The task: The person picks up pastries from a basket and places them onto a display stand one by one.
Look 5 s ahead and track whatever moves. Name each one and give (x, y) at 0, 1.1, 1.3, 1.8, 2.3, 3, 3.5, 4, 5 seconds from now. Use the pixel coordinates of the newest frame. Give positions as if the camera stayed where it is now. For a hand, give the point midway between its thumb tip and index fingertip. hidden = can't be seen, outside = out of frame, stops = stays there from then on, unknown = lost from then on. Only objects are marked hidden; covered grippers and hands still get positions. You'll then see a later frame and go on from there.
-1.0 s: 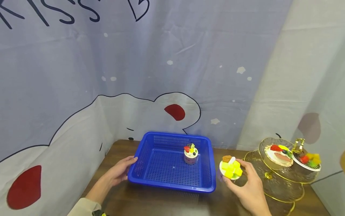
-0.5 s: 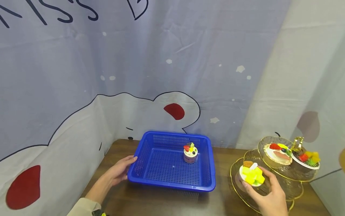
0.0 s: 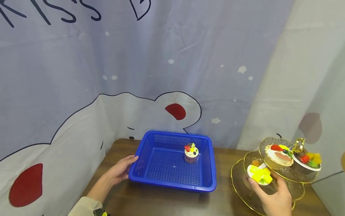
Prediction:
right hand: (257, 173) (261, 168) (262, 167) (264, 169) (262, 171) (266, 182) (225, 177) (196, 155) (188, 145)

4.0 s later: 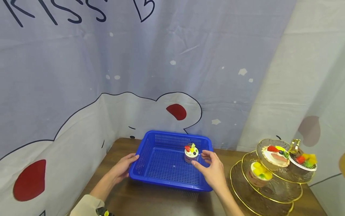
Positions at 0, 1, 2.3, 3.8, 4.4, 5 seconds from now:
cupcake with white cream, strawberry and blueberry: (191, 154) (190, 153) (189, 153) (183, 149) (192, 151) (225, 169)
right hand: (196, 155) (188, 145) (188, 152) (180, 148) (188, 151) (222, 168)

